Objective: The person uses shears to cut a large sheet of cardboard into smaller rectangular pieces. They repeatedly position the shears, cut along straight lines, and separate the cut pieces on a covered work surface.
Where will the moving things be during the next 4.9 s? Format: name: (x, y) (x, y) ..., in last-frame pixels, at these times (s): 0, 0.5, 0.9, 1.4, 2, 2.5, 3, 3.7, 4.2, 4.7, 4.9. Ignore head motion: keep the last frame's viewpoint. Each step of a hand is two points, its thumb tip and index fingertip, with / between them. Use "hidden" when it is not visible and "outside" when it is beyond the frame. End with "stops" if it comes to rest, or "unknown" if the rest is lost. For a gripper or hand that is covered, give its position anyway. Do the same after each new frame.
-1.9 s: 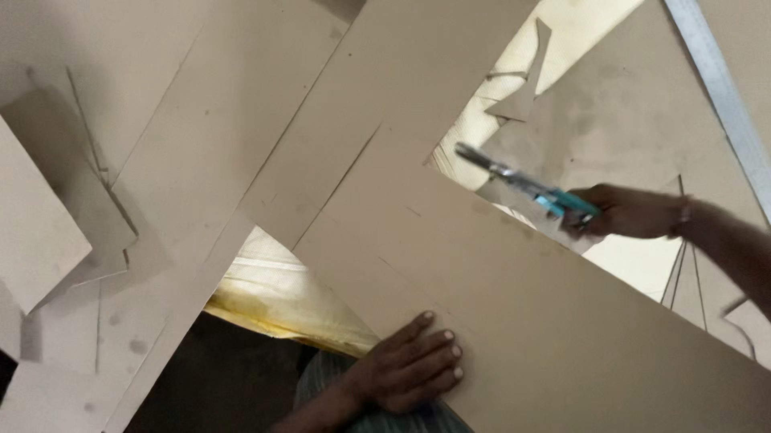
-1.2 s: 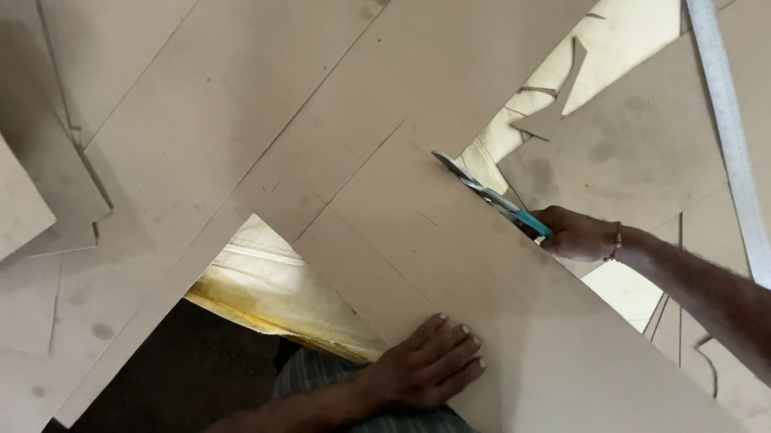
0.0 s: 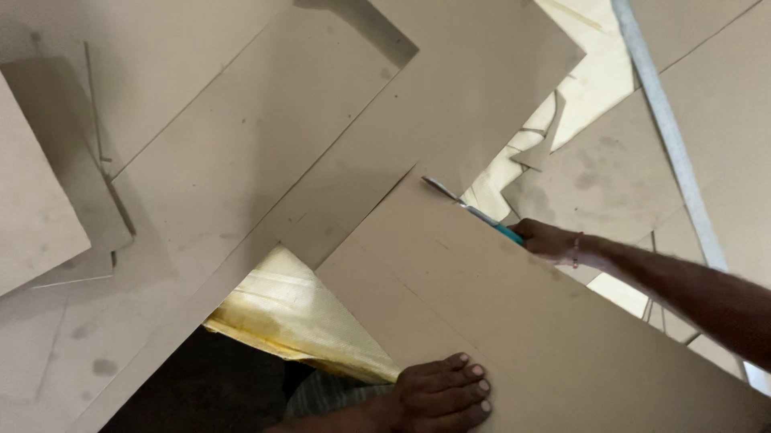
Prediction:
teal-handled metal shears: (475, 212) (469, 202) (446, 187) (545, 227) (528, 298) (464, 290) (445, 300) (418, 263) stops
rectangular cardboard panel: (530, 337) (535, 353) (530, 380) outside (348, 104) (317, 126) stops
left hand: (479, 422)/(481, 404) (479, 421)/(484, 407) (481, 432)/(485, 417) (409, 403)/(414, 392) (337, 217)/(290, 175) (320, 254)/(326, 245) (303, 230)/(291, 238) (297, 258)/(297, 240) (293, 254)/(296, 240) (297, 266)/(299, 253) (307, 264)/(303, 250)
right hand: (504, 251)/(495, 248) (495, 229)/(496, 226) (492, 234)/(496, 240) (579, 278)/(568, 274) (501, 337)/(509, 324) (458, 335)/(458, 336) (420, 343)/(426, 340) (485, 343)/(525, 307) unknown

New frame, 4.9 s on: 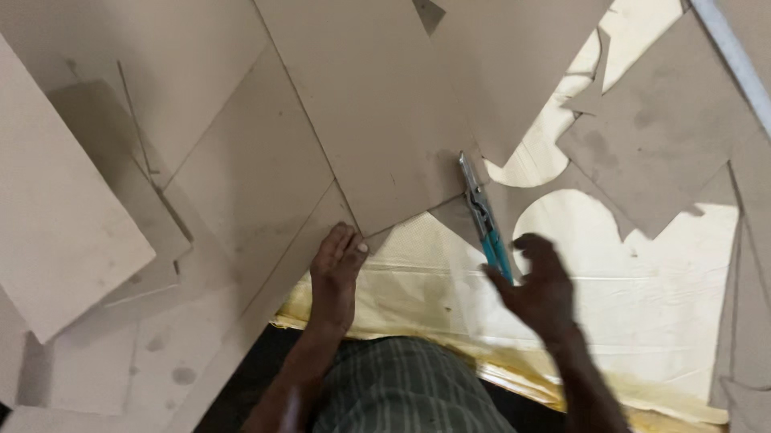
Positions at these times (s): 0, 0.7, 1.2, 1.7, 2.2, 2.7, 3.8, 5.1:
teal-handled metal shears: (484, 219) (476, 152) (472, 171) (539, 300) (547, 316) (506, 346) (510, 329) (505, 340)
rectangular cardboard panel: (367, 90) (356, 81) (340, 39) (447, 115) (484, 136) (504, 169) (509, 152) (507, 136)
left hand: (362, 247)/(353, 235) (358, 206)/(341, 195) (399, 217)/(397, 212) (433, 240)/(427, 227) (425, 234)/(424, 232) (451, 248)/(462, 252) (467, 255)/(467, 260) (469, 252)/(471, 269)
right hand: (496, 268)/(525, 242) (496, 206)/(496, 192) (487, 222)/(491, 193) (539, 357)/(527, 353) (518, 390)/(512, 373) outside/(511, 407) (524, 426)/(500, 367) (521, 432)/(508, 414)

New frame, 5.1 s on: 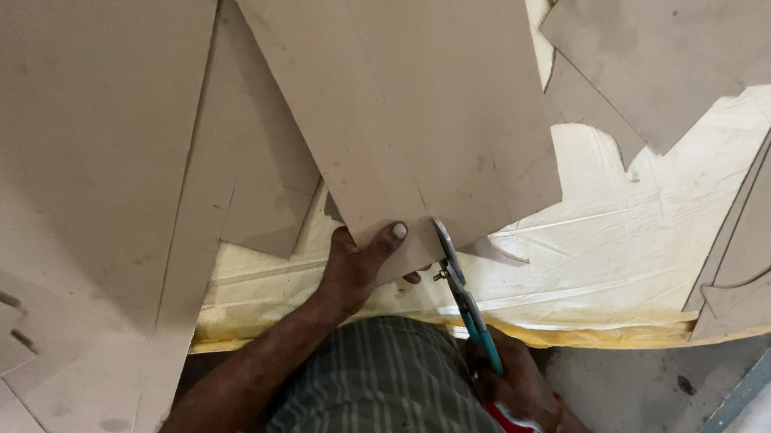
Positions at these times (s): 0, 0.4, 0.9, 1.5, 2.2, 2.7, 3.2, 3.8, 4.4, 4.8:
teal-handled metal shears: (463, 292) (464, 289) (474, 316) (469, 295) (466, 277) (478, 276) (482, 286) (477, 265) (495, 288) (489, 286)
rectangular cardboard panel: (407, 102) (405, 93) (407, 123) (401, 122) (393, 115) (388, 124) (400, 146) (390, 130) (402, 147) (394, 158)
left hand: (402, 227)/(411, 233) (405, 229)/(415, 235) (397, 234)/(400, 232) (403, 244)/(401, 237) (409, 258)/(407, 239) (400, 242)/(401, 232) (411, 251)/(404, 225) (418, 258)/(404, 232) (410, 239)/(400, 228) (417, 255)/(400, 232)
right hand: (483, 372)/(469, 357) (483, 375)/(469, 345) (498, 406)/(480, 374) (487, 370)/(476, 352) (487, 361)/(469, 335) (505, 358)/(486, 333) (506, 357)/(494, 339) (492, 339)/(483, 309) (514, 363)/(499, 327) (509, 344)/(495, 318)

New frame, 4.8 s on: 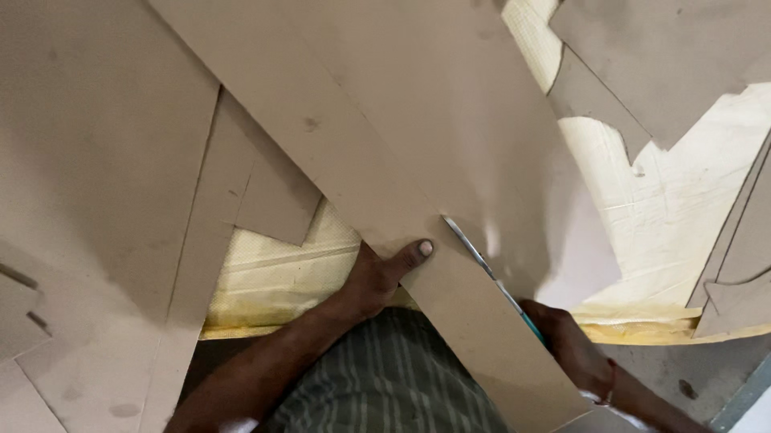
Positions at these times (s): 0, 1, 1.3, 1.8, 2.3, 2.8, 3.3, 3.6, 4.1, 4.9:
teal-handled metal shears: (495, 279) (475, 247) (500, 289) (490, 286) (482, 273) (474, 254) (485, 281) (484, 277) (473, 264) (487, 292)
rectangular cardboard panel: (404, 150) (400, 140) (404, 158) (404, 162) (407, 163) (404, 163) (415, 185) (414, 189) (414, 184) (431, 209)
left hand: (425, 245)/(408, 224) (427, 249)/(421, 233) (401, 232)/(403, 223) (408, 243)/(400, 226) (411, 249)/(405, 226) (404, 240)/(399, 219) (398, 239)/(399, 222) (400, 241)/(402, 223) (402, 244)/(406, 229) (380, 231)/(394, 230)
right hand: (514, 335)/(500, 310) (493, 308)/(482, 286) (512, 358)/(499, 319) (507, 345)/(496, 319) (493, 333)/(486, 310) (491, 327)/(480, 293) (506, 343)/(501, 322) (501, 339)/(489, 307) (492, 327)/(481, 297) (504, 371)/(486, 333)

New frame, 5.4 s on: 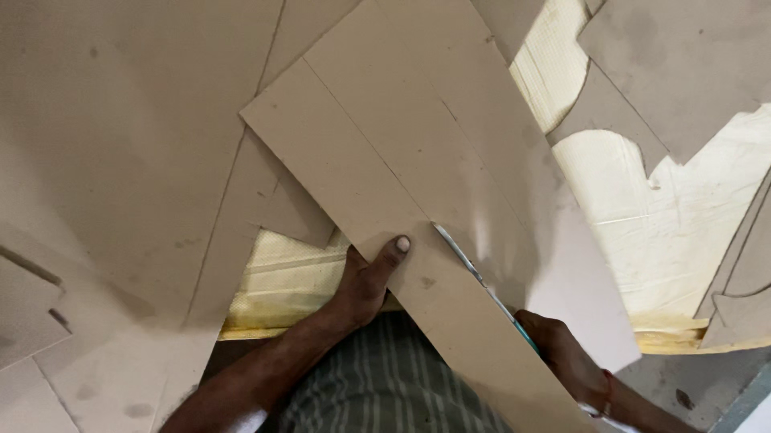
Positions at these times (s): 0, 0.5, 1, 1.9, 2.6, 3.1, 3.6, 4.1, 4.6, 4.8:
teal-handled metal shears: (485, 286) (475, 275) (467, 262) (475, 276) (464, 263) (456, 248) (468, 269) (464, 259) (450, 238) (443, 230)
rectangular cardboard panel: (452, 223) (452, 225) (459, 228) (470, 251) (472, 252) (476, 257) (485, 280) (488, 278) (487, 273) (491, 270)
left hand: (403, 243)/(400, 229) (405, 249)/(404, 229) (410, 254)/(416, 240) (400, 240)/(396, 222) (403, 247)/(401, 227) (402, 249)/(402, 231) (397, 246)/(388, 229) (398, 247)/(396, 228) (397, 244)/(399, 223) (392, 245)/(398, 221)
right hand: (507, 346)/(499, 332) (496, 332)/(483, 313) (483, 326)/(469, 297) (501, 352)/(492, 337) (486, 327)/(474, 304) (480, 314)/(470, 293) (497, 343)/(486, 317) (485, 334)/(474, 301) (473, 307)/(463, 285) (462, 298)/(453, 274)

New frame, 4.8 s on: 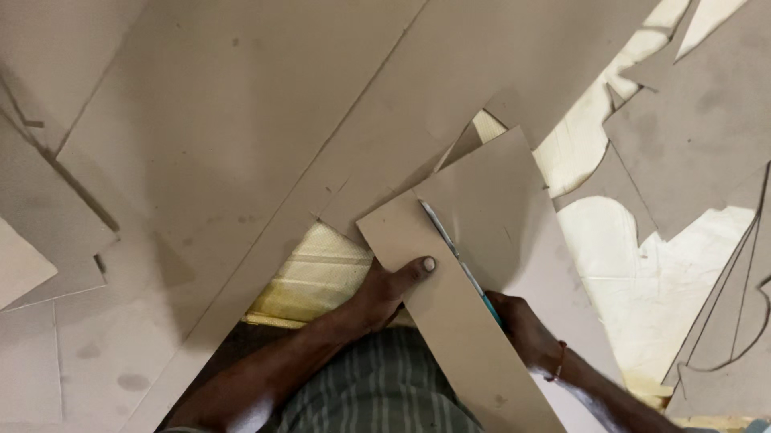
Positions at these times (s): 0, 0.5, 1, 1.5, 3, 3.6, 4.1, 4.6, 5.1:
teal-handled metal shears: (461, 262) (443, 229) (518, 222) outside hidden (523, 306) (490, 345) (497, 343) (496, 335)
rectangular cardboard panel: (508, 301) (529, 291) (553, 309) (488, 270) (604, 239) (418, 108) (412, 141) (416, 167) (413, 174)
narrow cardboard strip: hidden (467, 339) (220, 171) (277, 175) stops
left hand: (427, 262)/(427, 246) (426, 271)/(425, 251) outside/(6, 7) (333, 182)/(323, 141) (533, 422)/(530, 391) (447, 272)/(445, 257) (445, 261)/(447, 240) stops
right hand: (471, 326)/(463, 304) (458, 298)/(457, 283) (486, 297)/(481, 290) (626, 432)/(632, 432) (497, 349)/(495, 338) (496, 372)/(490, 347) (515, 427)/(496, 372) (523, 423)/(502, 357) (519, 413)/(498, 343)

